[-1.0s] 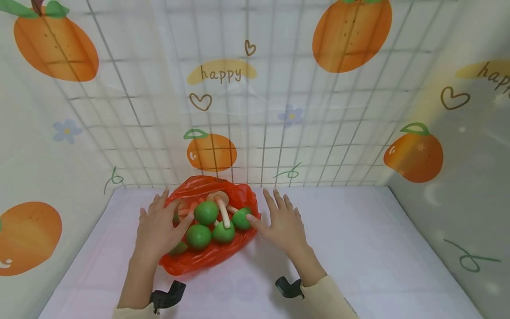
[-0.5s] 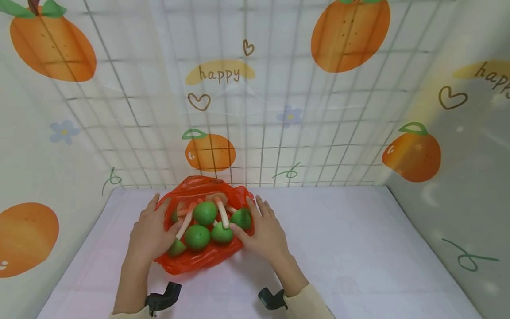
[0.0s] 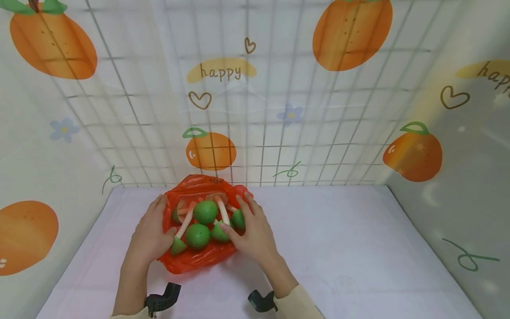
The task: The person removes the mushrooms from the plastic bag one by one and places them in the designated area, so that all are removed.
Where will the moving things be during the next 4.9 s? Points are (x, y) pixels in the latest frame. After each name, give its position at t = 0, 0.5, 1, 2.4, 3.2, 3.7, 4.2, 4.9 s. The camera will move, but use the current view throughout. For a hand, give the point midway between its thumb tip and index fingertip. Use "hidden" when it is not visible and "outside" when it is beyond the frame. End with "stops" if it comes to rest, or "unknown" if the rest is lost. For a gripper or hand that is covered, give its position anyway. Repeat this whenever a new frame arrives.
green-capped toy mushroom: (221, 206) (221, 206) (221, 205) (224, 202) (228, 199) (230, 200) (231, 202) (236, 202)
right hand: (247, 208) (241, 206) (241, 211) (253, 209) (261, 202) (264, 201) (265, 198) (274, 193)

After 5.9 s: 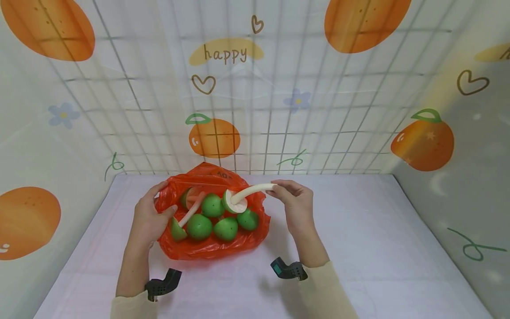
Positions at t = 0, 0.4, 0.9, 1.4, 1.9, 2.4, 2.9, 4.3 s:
green-capped toy mushroom: (244, 195) (243, 196) (243, 197) (257, 180) (278, 175) (286, 181) (291, 188) (301, 191)
right hand: (288, 182) (286, 184) (289, 183) (308, 175) (325, 175) (326, 183) (330, 189) (340, 201)

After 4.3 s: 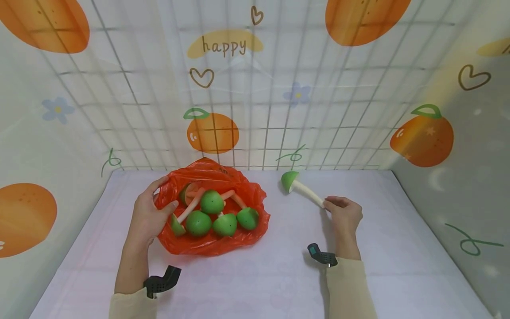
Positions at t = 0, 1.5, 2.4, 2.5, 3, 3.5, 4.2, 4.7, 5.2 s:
green-capped toy mushroom: (245, 214) (245, 214) (245, 214) (247, 212) (247, 211) (254, 204) (264, 193) (282, 181) (306, 177)
left hand: (193, 187) (203, 187) stops
right hand: (339, 197) (273, 191) (270, 204) (269, 206) (265, 210) (273, 201) (285, 193) (305, 180) (328, 177)

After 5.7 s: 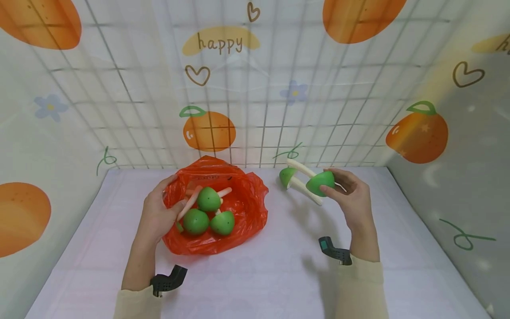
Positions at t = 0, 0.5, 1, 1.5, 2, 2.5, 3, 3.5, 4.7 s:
green-capped toy mushroom: (315, 179) (325, 184) (327, 191) (326, 196) (326, 199) stops
right hand: (337, 178) (346, 182) (347, 188) (347, 192) (346, 195) (348, 191) (353, 184) (353, 175) (306, 176)

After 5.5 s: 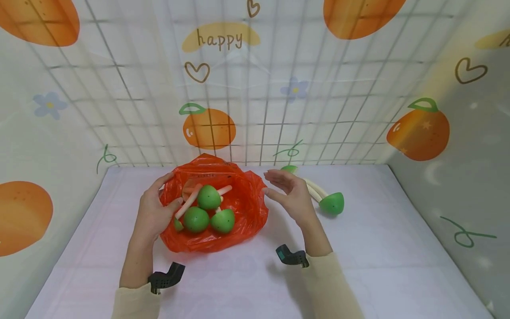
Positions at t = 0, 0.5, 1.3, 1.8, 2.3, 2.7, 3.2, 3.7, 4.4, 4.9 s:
green-capped toy mushroom: (211, 196) (211, 196) (211, 196) (211, 196) (209, 197) (209, 197) (209, 197) (211, 196) (212, 190) (212, 185)
right hand: (281, 179) (262, 184) (252, 188) (237, 198) (231, 195) (229, 196) (229, 195) (229, 194) (230, 190) (231, 185)

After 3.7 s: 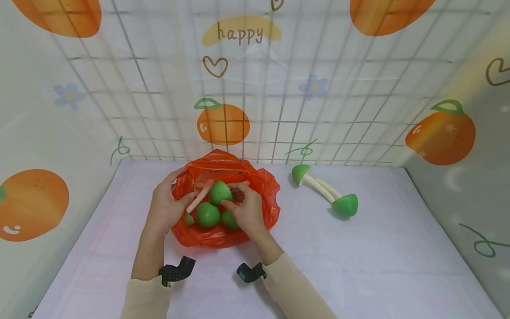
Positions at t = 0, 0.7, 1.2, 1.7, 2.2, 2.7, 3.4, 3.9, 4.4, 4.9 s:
green-capped toy mushroom: (224, 192) (225, 187) (227, 182) (242, 172) (276, 164) (295, 169) (305, 178) (307, 183) (309, 191) (308, 193)
right hand: (242, 191) (243, 188) (245, 183) (262, 174) (293, 166) (312, 169) (322, 178) (323, 181) (325, 187) (324, 189)

